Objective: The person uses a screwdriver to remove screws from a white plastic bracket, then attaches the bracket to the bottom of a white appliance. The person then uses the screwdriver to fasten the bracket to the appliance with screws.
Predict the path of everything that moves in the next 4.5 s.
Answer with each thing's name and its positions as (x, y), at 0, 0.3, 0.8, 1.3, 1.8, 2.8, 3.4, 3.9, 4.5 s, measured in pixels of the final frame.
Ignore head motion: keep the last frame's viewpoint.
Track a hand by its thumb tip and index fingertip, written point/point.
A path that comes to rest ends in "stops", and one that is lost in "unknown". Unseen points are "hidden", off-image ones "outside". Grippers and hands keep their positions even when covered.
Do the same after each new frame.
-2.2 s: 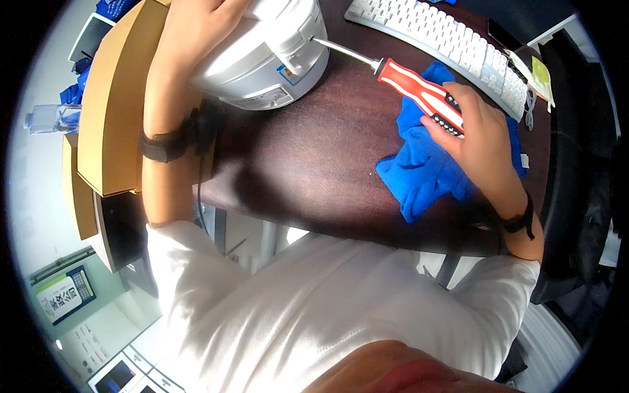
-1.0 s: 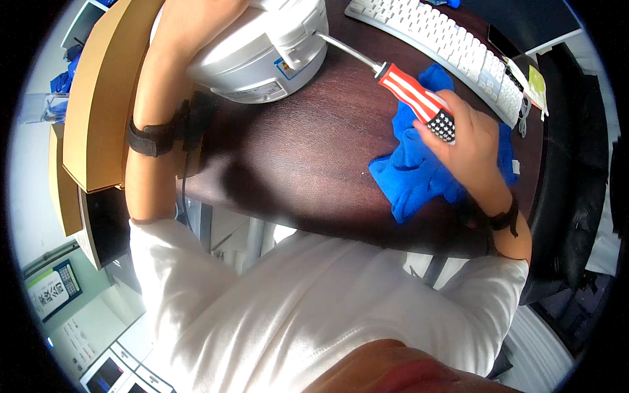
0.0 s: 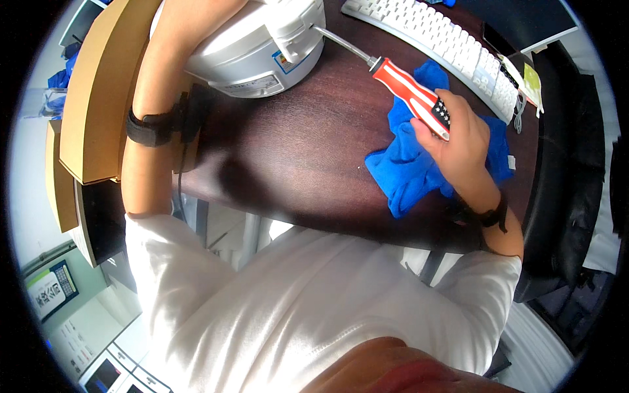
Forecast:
left hand: outside outside outside outside (303, 21)/outside (291, 31)/outside stops
right hand: (412, 119)/(436, 90) (423, 97)/(407, 120) (422, 128)/(443, 100) (421, 110)/(431, 99) (440, 86)/(423, 114) (440, 77)/(420, 119) (450, 92)/(427, 102) (440, 98)/(427, 109) (443, 96)/(439, 106)

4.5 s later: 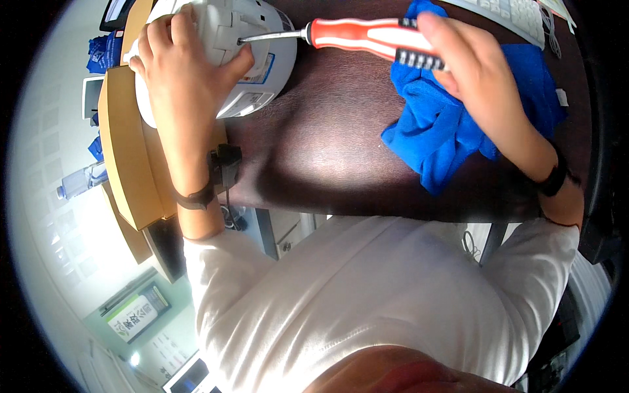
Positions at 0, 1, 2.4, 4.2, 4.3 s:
screwdriver with stars-and-stripes handle: (350, 35) (347, 57) (345, 44) (345, 22) (348, 20)
left hand: (242, 46)/(194, 5) (240, 49)/(198, 4) (321, 46)/(350, 36) (330, 21)/(366, 21) (334, 24)/(366, 26)
right hand: (416, 41)/(425, 54) (393, 73)/(393, 81) (408, 58)/(409, 52) (395, 61)/(388, 6) (398, 58)/(389, 4)

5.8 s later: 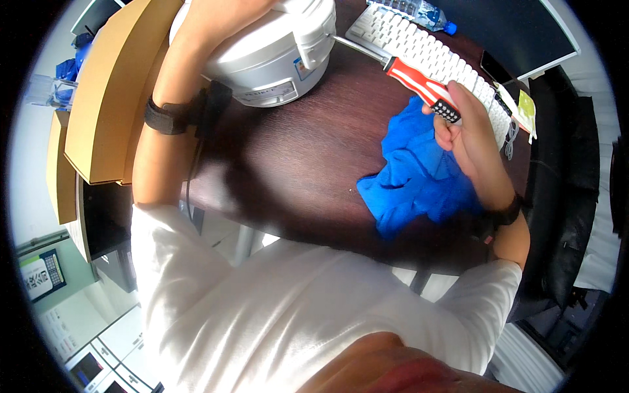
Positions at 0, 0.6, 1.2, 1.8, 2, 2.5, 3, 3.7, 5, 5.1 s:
screwdriver with stars-and-stripes handle: (406, 76) (406, 78) (407, 72) (406, 76) (403, 76) (399, 79) (404, 80) (410, 77) (395, 83) (393, 85)
right hand: (452, 84)/(438, 93) (450, 99)/(443, 107) (421, 100)/(449, 83) (434, 99)/(440, 92) (421, 118)/(444, 89) (440, 76)/(425, 93) (424, 122)/(445, 90) (451, 88)/(442, 99) (414, 118)/(436, 99) (408, 118)/(430, 99)

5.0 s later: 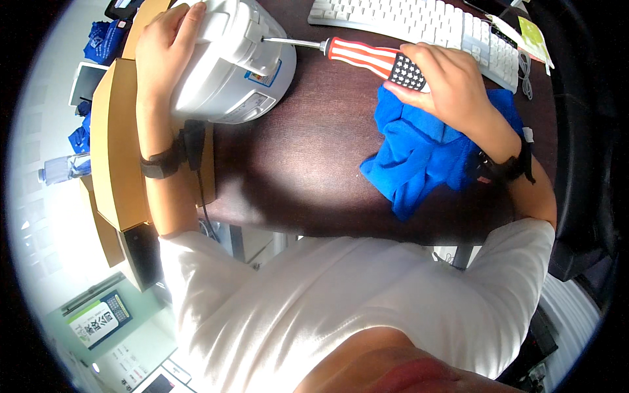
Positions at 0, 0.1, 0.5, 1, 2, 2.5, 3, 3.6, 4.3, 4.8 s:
screwdriver with stars-and-stripes handle: (356, 55) (355, 58) (352, 56) (349, 62) (356, 59) (356, 53) (349, 44) (362, 39) (366, 44) (362, 38)
left hand: (196, 10)/(191, 11) (197, 11)/(191, 14) (194, 9)/(188, 18) (191, 8)/(183, 23) (187, 8)/(185, 19) (185, 9)/(185, 17) (184, 9)/(184, 17) (187, 8)/(185, 15) (184, 12)/(183, 16) (258, 60)/(225, 8)
right hand: (393, 84)/(407, 56) (387, 87)/(402, 58) (388, 48)/(379, 87) (389, 61)/(370, 92) (394, 61)/(406, 94) (389, 78)/(388, 59) (394, 60)/(402, 33) (410, 64)/(409, 46) (395, 59)/(412, 43) (408, 46)/(414, 54)

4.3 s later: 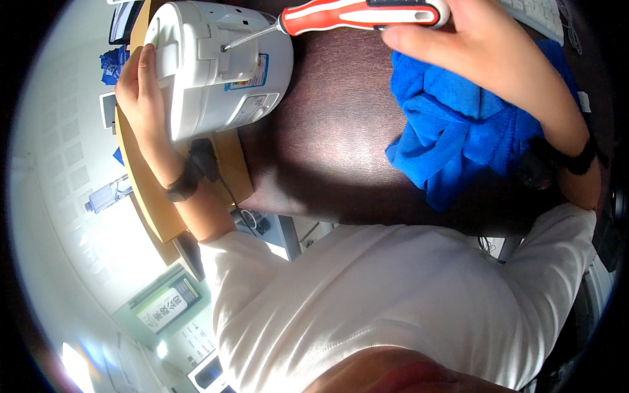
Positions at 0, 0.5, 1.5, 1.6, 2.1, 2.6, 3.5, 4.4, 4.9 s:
screwdriver with stars-and-stripes handle: (328, 14) (321, 7) (331, 17) (332, 19) (332, 18) (334, 12) (338, 26) (341, 23) (353, 5)
left hand: (145, 48)/(152, 46) (235, 63)/(175, 30) (232, 56)/(176, 29) (237, 53)/(179, 28) (229, 55)/(177, 28) (232, 57)/(177, 29) (231, 55)/(178, 27) (223, 56)/(169, 34) (263, 29)/outside
right hand: (375, 23)/outside outside/(411, 6) outside (418, 12)/outside (430, 20)/outside (400, 14)/outside (406, 34)/outside outside/(399, 55) outside/(395, 23)

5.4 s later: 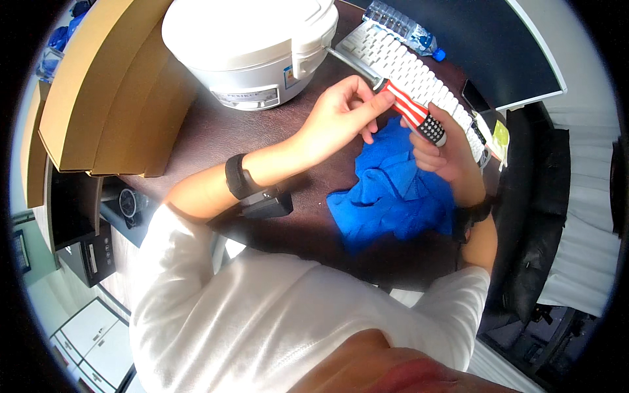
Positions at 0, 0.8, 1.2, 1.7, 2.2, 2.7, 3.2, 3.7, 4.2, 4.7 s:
screwdriver with stars-and-stripes handle: (399, 100) (404, 93) (402, 99) (401, 98) (400, 96) (404, 89) (398, 80) (400, 85) (395, 89) (390, 89)
left hand: (387, 99)/(379, 105) (408, 91)/(420, 94) (397, 90)/(408, 99) (394, 93)/(404, 98) (400, 93)/(416, 97) (382, 108)/(376, 107) outside outside outside outside
right hand: (428, 105)/(404, 126) (431, 120)/(422, 119) (409, 124)/(427, 103) (434, 101)/(419, 131) (428, 112)/(420, 134) (414, 121)/(436, 94) (408, 109)/(427, 82) (425, 91)/(408, 113) (413, 127)/(429, 104) (426, 111)/(407, 106)

